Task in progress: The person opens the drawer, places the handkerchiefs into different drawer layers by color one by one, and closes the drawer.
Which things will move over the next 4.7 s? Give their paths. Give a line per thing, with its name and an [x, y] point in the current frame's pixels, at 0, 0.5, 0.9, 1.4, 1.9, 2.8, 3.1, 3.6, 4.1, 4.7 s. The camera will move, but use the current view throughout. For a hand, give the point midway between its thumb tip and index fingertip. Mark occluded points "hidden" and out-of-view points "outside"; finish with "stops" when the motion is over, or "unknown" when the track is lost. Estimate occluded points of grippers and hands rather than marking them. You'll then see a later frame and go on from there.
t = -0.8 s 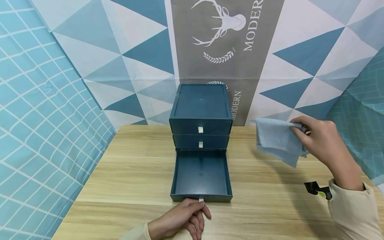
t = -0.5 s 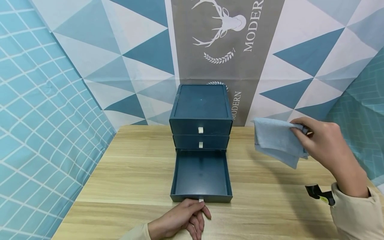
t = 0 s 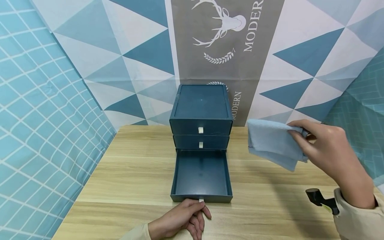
light blue folded handkerchief: [276, 143] [269, 146] [252, 149] [220, 150] [206, 159] [199, 170] [200, 172] stops
right hand: [289, 132] [283, 136] [263, 139] [229, 140] [214, 149] [206, 158] [205, 157] [201, 159] [203, 158] [215, 132]

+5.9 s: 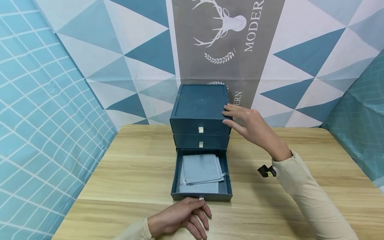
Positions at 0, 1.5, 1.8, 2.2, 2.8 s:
light blue folded handkerchief: [201, 173] [201, 159] [201, 154] hidden hidden
dark teal drawer with white pull tab: [202, 177] [201, 165] [201, 162] [201, 158] [201, 154]
left hand: [206, 212] [205, 186] [205, 179] [205, 172] [205, 163]

